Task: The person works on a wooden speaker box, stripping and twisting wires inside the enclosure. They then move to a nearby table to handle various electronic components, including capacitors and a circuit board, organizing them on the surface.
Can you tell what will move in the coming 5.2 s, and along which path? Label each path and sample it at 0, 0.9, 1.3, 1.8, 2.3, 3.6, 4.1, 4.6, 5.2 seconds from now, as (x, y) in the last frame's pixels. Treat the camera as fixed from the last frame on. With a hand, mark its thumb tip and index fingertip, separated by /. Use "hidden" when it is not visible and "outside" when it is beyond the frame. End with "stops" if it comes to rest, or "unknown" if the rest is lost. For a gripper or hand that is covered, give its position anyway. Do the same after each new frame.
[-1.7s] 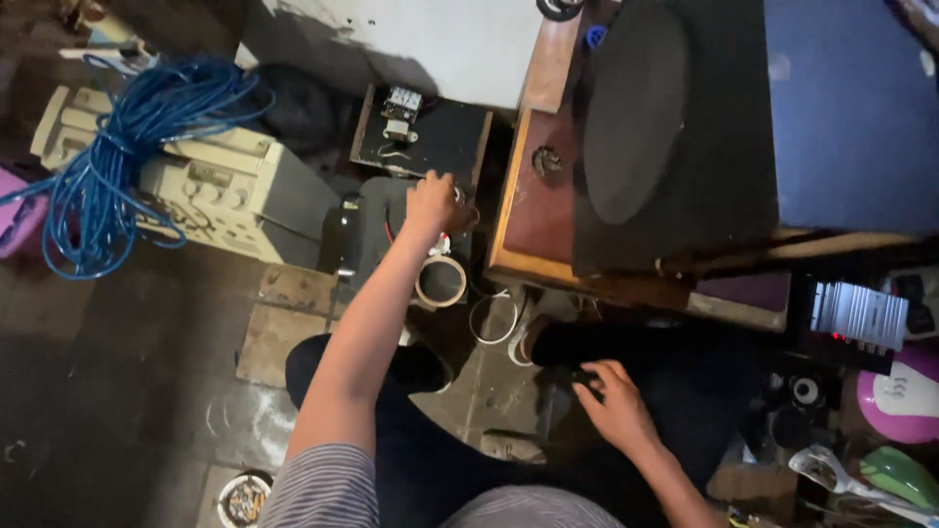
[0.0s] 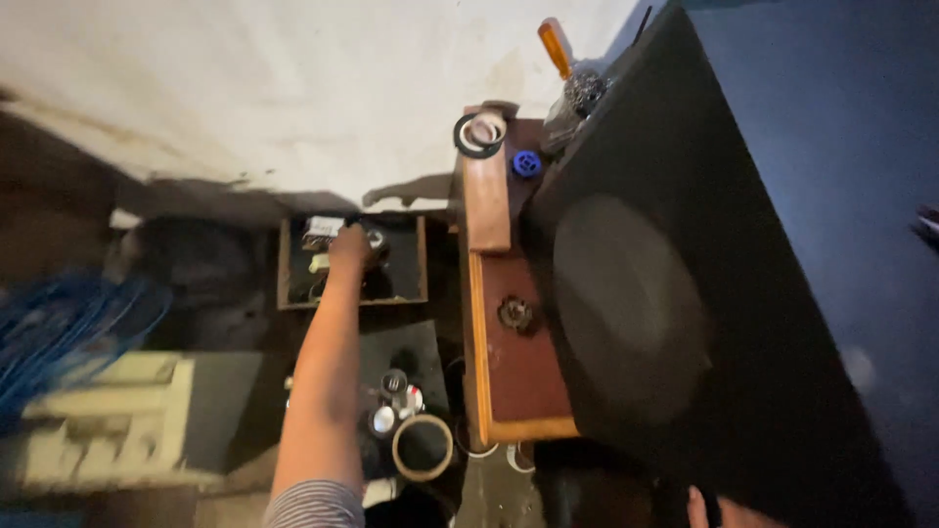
small round silver-capped magnet: (383, 421) (385, 417) (386, 415) (368, 412) hidden hidden hidden hidden (374, 236)
black round plastic speaker part: outside outside outside outside hidden hidden hidden hidden (364, 484)
left hand: (362, 245)/(359, 244) (406, 425)/(382, 416) (398, 423)/(382, 421) (400, 411)/(364, 391) (411, 405)/(394, 372) (382, 241)/(367, 237) (375, 229)/(369, 228) (377, 241)/(363, 233) (389, 471)/(343, 444)
right hand: (693, 492)/(711, 489) (729, 514)/(728, 507) stops

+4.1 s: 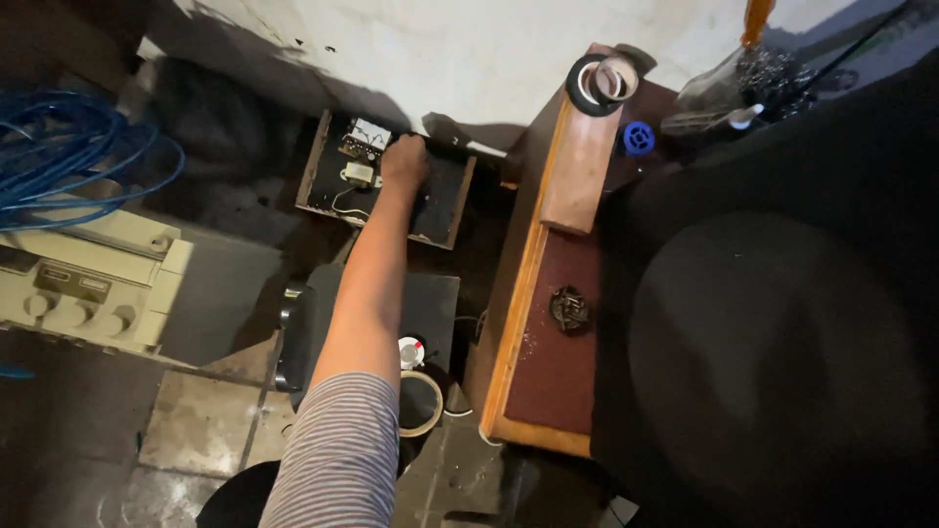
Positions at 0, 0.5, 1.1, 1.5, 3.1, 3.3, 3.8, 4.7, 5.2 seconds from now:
black round plastic speaker part: hidden hidden (343, 415) (330, 407) hidden (407, 205) stops
left hand: (422, 156)/(415, 154) (423, 173)/(411, 158) (367, 420)/(327, 377) (351, 401)/(330, 384) (404, 189)/(401, 183) (396, 212)/(382, 204) (389, 346)/(385, 341) (428, 361)/(431, 355) (429, 369)/(424, 363)

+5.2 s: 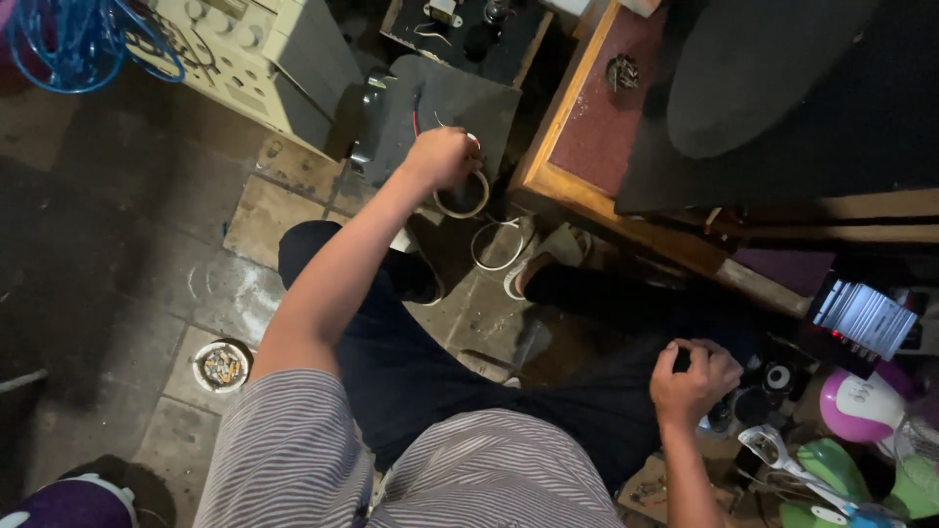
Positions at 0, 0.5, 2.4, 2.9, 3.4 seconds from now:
left hand: (476, 164)/(473, 160) (476, 158)/(473, 152) (438, 59)/(442, 57) outside (467, 7)/(468, 9)

